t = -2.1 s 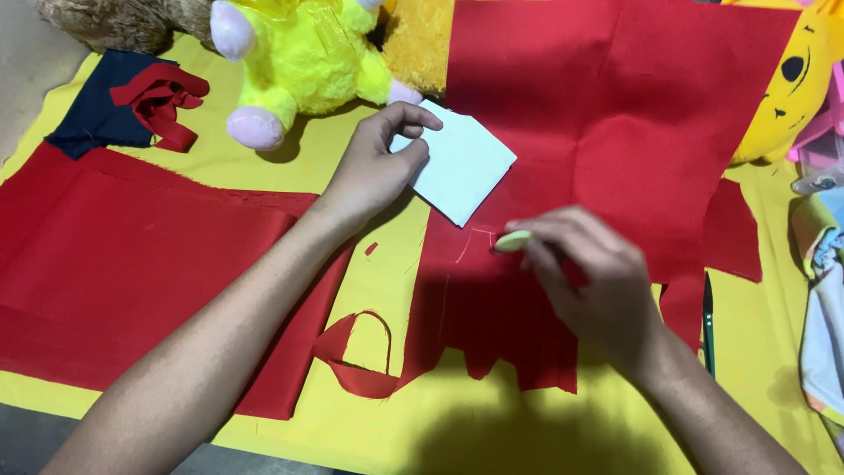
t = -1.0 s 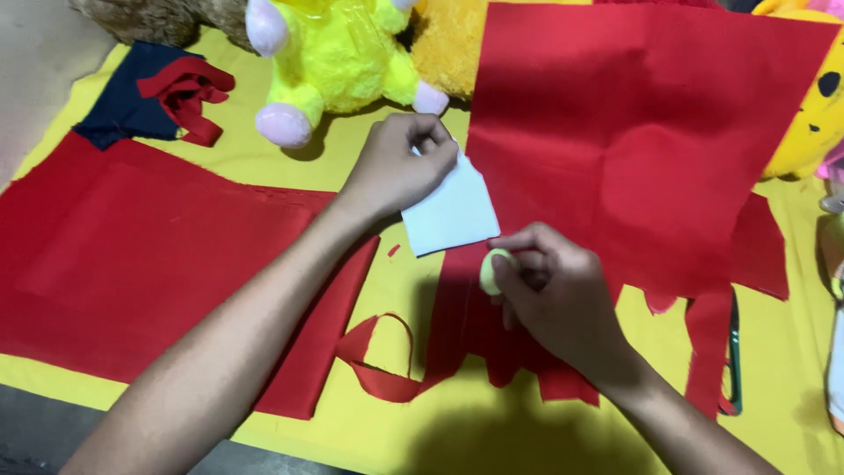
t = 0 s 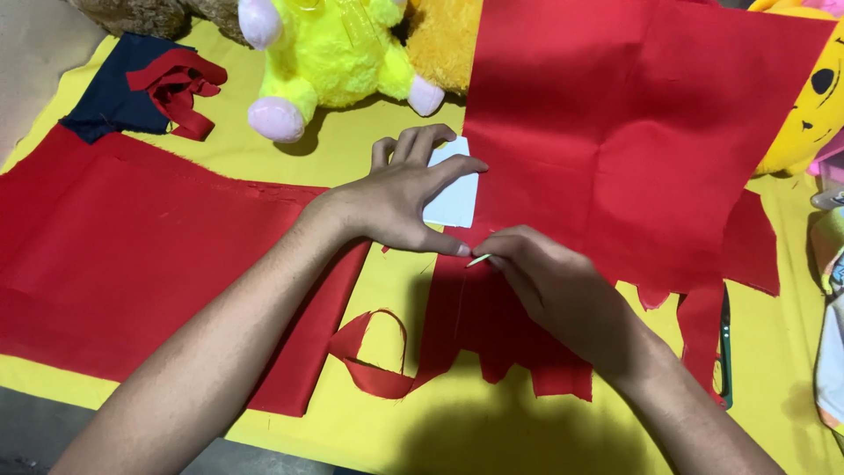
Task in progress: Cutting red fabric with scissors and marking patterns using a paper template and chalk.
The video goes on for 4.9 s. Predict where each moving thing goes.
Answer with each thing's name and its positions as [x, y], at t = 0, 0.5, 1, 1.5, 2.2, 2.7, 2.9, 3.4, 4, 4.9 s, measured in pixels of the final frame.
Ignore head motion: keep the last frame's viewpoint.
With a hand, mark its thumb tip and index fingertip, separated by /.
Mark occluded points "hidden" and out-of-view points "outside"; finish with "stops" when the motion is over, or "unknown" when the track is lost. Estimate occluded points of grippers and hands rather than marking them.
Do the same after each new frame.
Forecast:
yellow-green tailor's chalk: [480, 260] [474, 262] [470, 267] [463, 291] [479, 284] [494, 277] [490, 269] [482, 273] [492, 245] [500, 255]
left hand: [470, 255]/[477, 169] [468, 257]/[480, 169] [466, 254]/[481, 170] [468, 255]/[482, 171] [467, 255]/[481, 171] [474, 258]/[496, 185] [462, 271]/[490, 183] [450, 265]/[484, 176] [451, 270]/[486, 175] [464, 248]/[486, 165]
right hand: [496, 262]/[484, 255] [491, 274]/[477, 262] [489, 279]/[475, 268] [481, 294]/[456, 280] [485, 309]/[472, 275] [485, 294]/[483, 269] [474, 297]/[476, 254] [490, 297]/[470, 249] [495, 269]/[484, 213] [492, 243]/[504, 244]

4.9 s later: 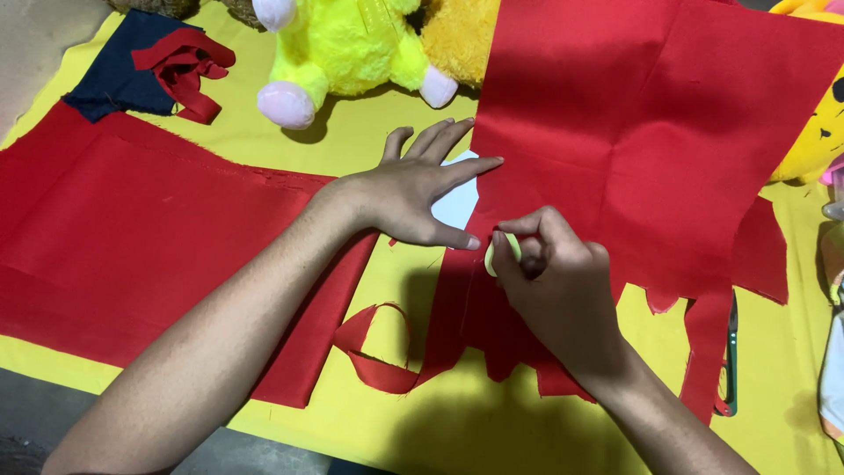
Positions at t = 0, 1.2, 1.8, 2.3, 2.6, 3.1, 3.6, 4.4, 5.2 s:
white paper template: [456, 198] [454, 199] [454, 199] [454, 199] [454, 199] [427, 249] [417, 233] stops
yellow-green tailor's chalk: [502, 253] [498, 249] [489, 249] [538, 240] [633, 195] [630, 240] [628, 276] [578, 261] [574, 266]
left hand: [465, 245]/[492, 164] [460, 239]/[491, 162] [460, 245]/[493, 161] [458, 245]/[492, 165] [450, 234]/[490, 175] [481, 216]/[463, 164] [474, 216]/[465, 195] [553, 292]/[577, 232] [495, 238]/[481, 199]
right hand: [495, 241]/[507, 243] [497, 236]/[506, 241] [482, 237]/[495, 243] [540, 222]/[547, 220] [665, 173]/[678, 161] [665, 262]/[636, 272] [602, 266]/[620, 267] [575, 279]/[586, 250] [578, 286]/[598, 292]

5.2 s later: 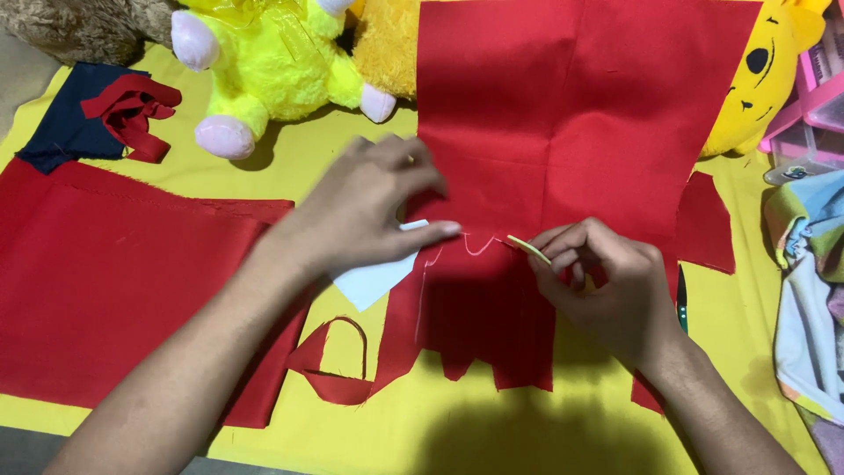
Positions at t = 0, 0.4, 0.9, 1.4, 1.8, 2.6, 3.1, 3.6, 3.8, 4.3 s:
yellow-green tailor's chalk: [529, 249] [506, 291] [421, 334] [416, 338] [454, 347] [542, 334] [511, 351] [577, 333] [619, 280] [473, 255]
left hand: [448, 232]/[432, 197] [428, 308]/[458, 201] [381, 364]/[469, 232] [379, 368]/[468, 232] [379, 369]/[470, 233] [383, 369]/[470, 233] [384, 371]/[471, 232] [446, 313]/[465, 228] [483, 251]/[475, 229] [454, 266]/[485, 246]
right hand: [535, 268]/[553, 271] [520, 302]/[512, 283] [443, 355]/[423, 326] [445, 363]/[416, 331] [489, 363]/[455, 338] [558, 345]/[544, 313] [534, 359]/[512, 336] [597, 335]/[578, 306] [636, 291]/[644, 239] [618, 293]/[613, 280]

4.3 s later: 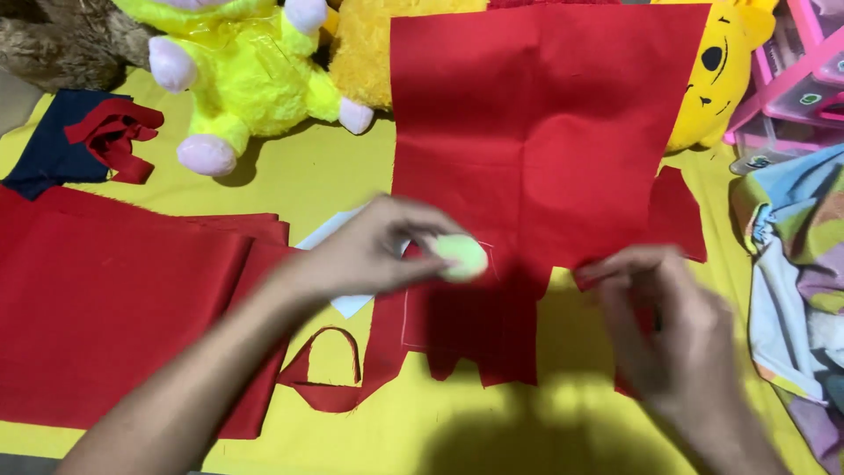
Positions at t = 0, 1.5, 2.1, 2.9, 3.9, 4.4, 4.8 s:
yellow-green tailor's chalk: [458, 256] hidden hidden hidden [349, 267] stops
red fabric sheet with chalk outline: [524, 182] [524, 182] [528, 191] [530, 192] [536, 168] [542, 172] [536, 162]
green-handled scissors: [657, 319] [569, 239] [580, 237] [572, 241] hidden hidden hidden
left hand: [441, 269]/[471, 248] [430, 212]/[407, 240] [437, 217]/[414, 230] [429, 193]/[397, 230] [463, 218]/[421, 121] [467, 237]/[477, 224] [472, 244]/[463, 185]
right hand: [604, 289]/[598, 276] [545, 283]/[546, 253] [551, 276]/[550, 268] [531, 270]/[540, 274] [614, 204]/[580, 224] [627, 206]/[610, 211] [554, 320]/[528, 300]

